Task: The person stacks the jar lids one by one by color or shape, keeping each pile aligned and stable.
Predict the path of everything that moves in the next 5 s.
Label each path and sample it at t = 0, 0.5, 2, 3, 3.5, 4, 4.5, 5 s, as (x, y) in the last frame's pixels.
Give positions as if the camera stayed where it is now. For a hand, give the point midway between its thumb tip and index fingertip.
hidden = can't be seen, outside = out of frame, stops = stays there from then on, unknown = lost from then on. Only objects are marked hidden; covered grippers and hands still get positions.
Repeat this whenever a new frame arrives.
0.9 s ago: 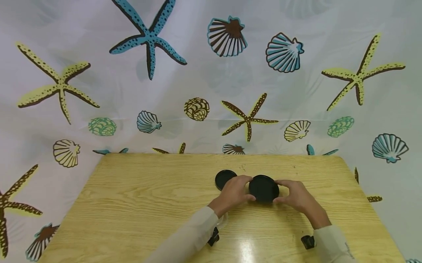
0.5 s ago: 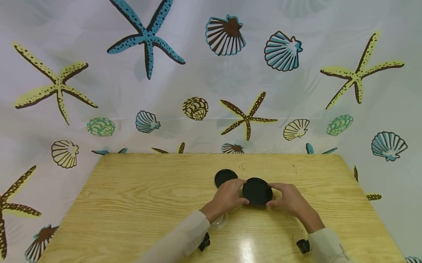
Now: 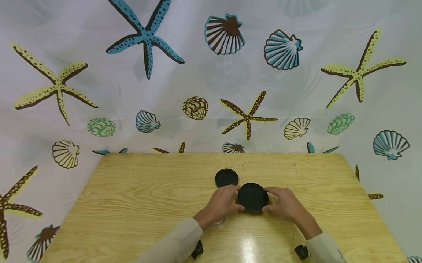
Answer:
large black jar lid: (253, 197) (249, 202) (246, 210) stops
left hand: (229, 191) (226, 194) (220, 197) (210, 178) (209, 174) stops
right hand: (246, 192) (243, 197) (242, 196) (230, 174) (224, 172) stops

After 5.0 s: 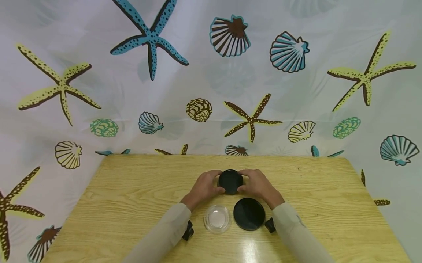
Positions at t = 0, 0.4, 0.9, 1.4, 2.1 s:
small black jar lid: (231, 181) (234, 183) (240, 187) (245, 197) (248, 208)
left hand: (212, 175) (215, 177) (220, 181) (224, 190) (228, 199)
right hand: (224, 175) (228, 178) (233, 181) (238, 190) (241, 200)

